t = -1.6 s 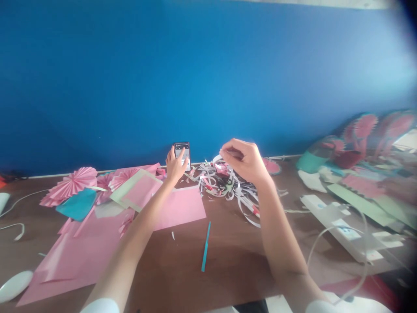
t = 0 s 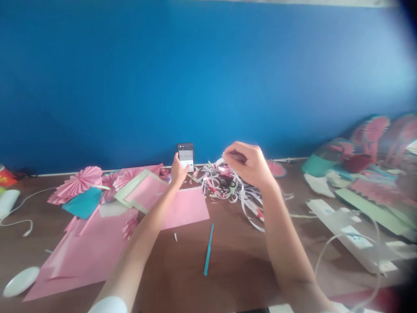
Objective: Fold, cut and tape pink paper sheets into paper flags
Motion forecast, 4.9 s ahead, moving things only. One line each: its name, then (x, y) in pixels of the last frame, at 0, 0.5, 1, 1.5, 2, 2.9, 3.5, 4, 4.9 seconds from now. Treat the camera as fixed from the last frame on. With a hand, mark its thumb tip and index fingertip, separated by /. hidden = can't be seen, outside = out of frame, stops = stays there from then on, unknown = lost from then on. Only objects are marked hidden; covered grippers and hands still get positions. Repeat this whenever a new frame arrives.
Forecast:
left hand: (189, 164)/(177, 152) (188, 164)/(178, 153) (190, 164)/(188, 152) (188, 164)/(186, 153) (186, 159)/(182, 148) (185, 165)/(185, 155) stops
right hand: (227, 156)/(227, 160) (225, 156)/(225, 160) (224, 157)/(224, 161) (223, 157)/(223, 162) (223, 158)/(223, 162) (222, 159)/(222, 163) (221, 159)/(221, 164) stops

